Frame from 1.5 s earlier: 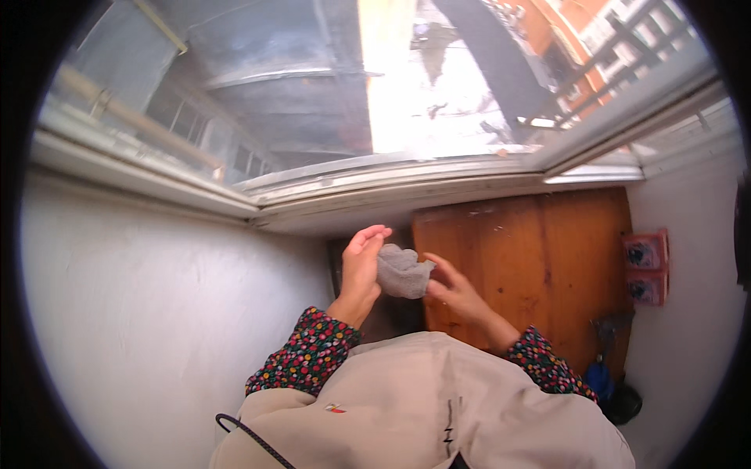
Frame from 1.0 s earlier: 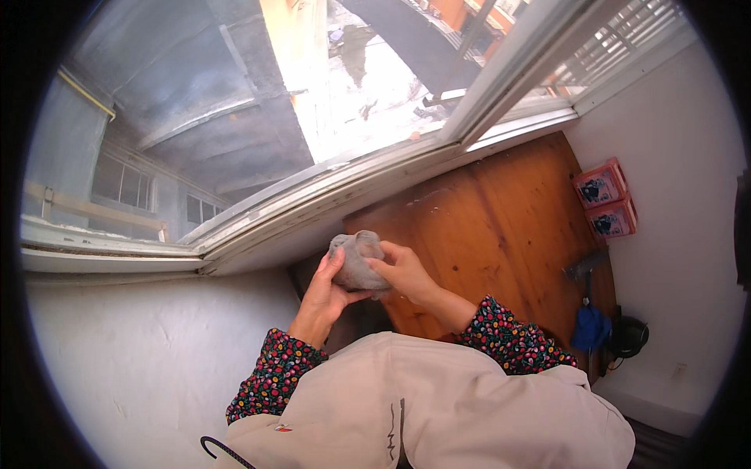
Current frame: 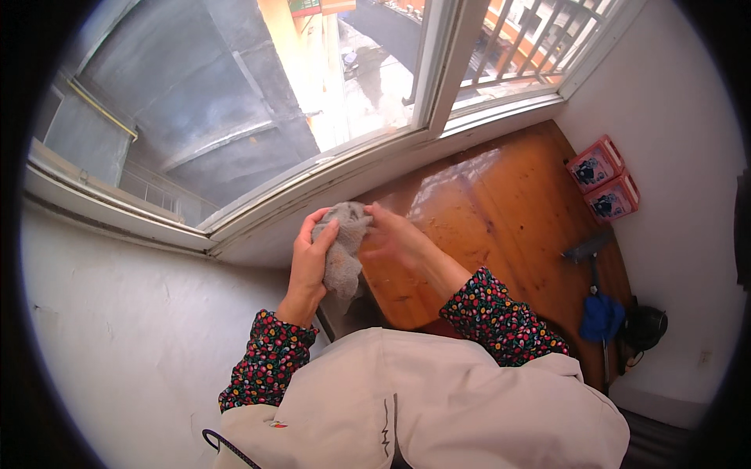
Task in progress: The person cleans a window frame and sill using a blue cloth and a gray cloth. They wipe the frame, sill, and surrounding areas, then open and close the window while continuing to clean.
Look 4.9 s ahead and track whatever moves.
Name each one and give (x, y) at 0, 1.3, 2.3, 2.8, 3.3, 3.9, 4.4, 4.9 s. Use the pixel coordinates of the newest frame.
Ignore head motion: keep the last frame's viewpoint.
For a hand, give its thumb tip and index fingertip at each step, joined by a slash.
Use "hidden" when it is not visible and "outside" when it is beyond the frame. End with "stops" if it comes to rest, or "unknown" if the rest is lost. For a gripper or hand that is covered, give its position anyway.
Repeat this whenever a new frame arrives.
gray cloth: (344, 244) (406, 203) (407, 209) (412, 195) (414, 198) (400, 208) (398, 206) (394, 197)
left hand: (335, 226)/(333, 211) (401, 200)/(404, 191) (387, 225)/(392, 206) (396, 217)/(391, 197) (397, 217)/(392, 198) (386, 226)/(384, 209) (385, 224)/(383, 206) (382, 211)/(379, 197)
right hand: (375, 208)/(360, 211) (431, 162)/(433, 149) (444, 158)/(436, 158) (441, 152)/(445, 139) (438, 145)/(450, 140) (414, 157)/(421, 157) (407, 158)/(407, 152) (418, 150)/(426, 148)

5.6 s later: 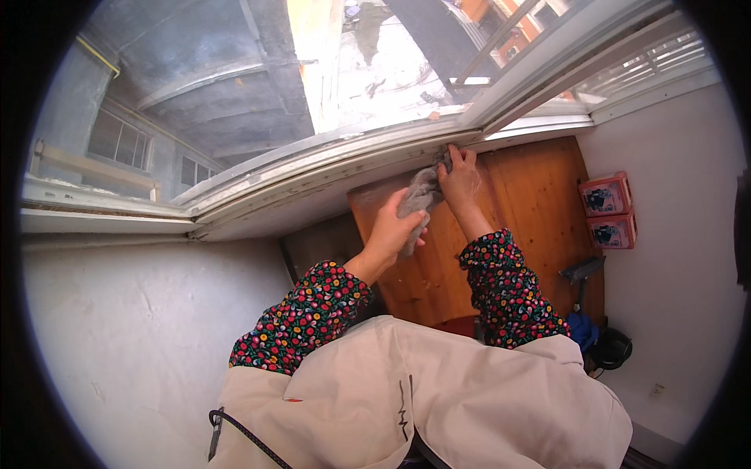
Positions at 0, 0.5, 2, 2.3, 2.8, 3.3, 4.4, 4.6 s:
gray cloth: (422, 196) (396, 206) (303, 221) (265, 236) (228, 257) (223, 268) (349, 247) (382, 225)
left hand: (423, 213)/(414, 193) (402, 218)/(392, 195) (309, 232)/(297, 217) (270, 246)/(258, 233) (228, 255)/(221, 247) (218, 267)/(210, 263) (309, 289)/(307, 265) (356, 262)/(349, 231)
right hand: (441, 162)/(448, 149) (419, 159)/(419, 160) (321, 198)/(317, 188) (276, 225)/(268, 211) (232, 251)/(224, 232) (224, 254)/(204, 245) (389, 198)/(387, 194) (447, 172)/(448, 169)

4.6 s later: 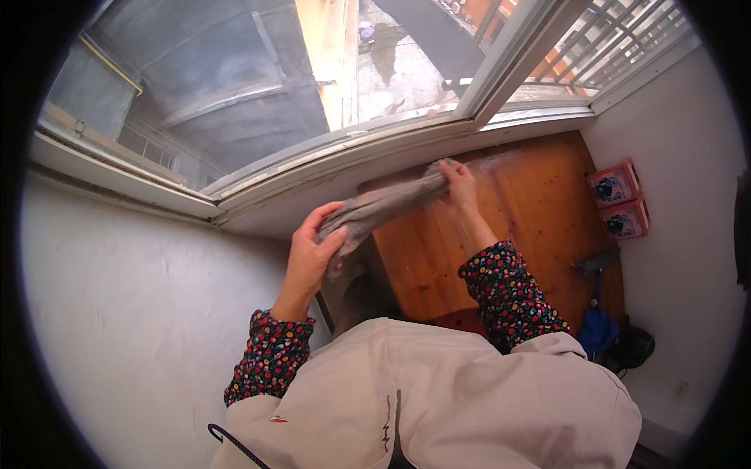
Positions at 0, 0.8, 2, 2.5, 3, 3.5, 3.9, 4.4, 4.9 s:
gray cloth: (378, 208) (425, 180) (408, 164) (418, 170) (414, 178) (412, 181) (367, 215) (323, 232) (303, 252)
left hand: (346, 229)/(343, 205) (410, 199)/(408, 180) (387, 187)/(385, 172) (404, 190)/(404, 177) (407, 183)/(407, 170) (401, 189)/(403, 179) (367, 197)/(366, 184) (320, 236)/(318, 225) (299, 251)/(294, 241)
right hand: (441, 163)/(443, 161) (473, 158)/(471, 136) (444, 142)/(446, 142) (451, 134)/(440, 132) (445, 150)/(446, 144) (433, 152)/(437, 152) (372, 179)/(371, 169) (335, 198)/(325, 182) (297, 218)/(282, 204)

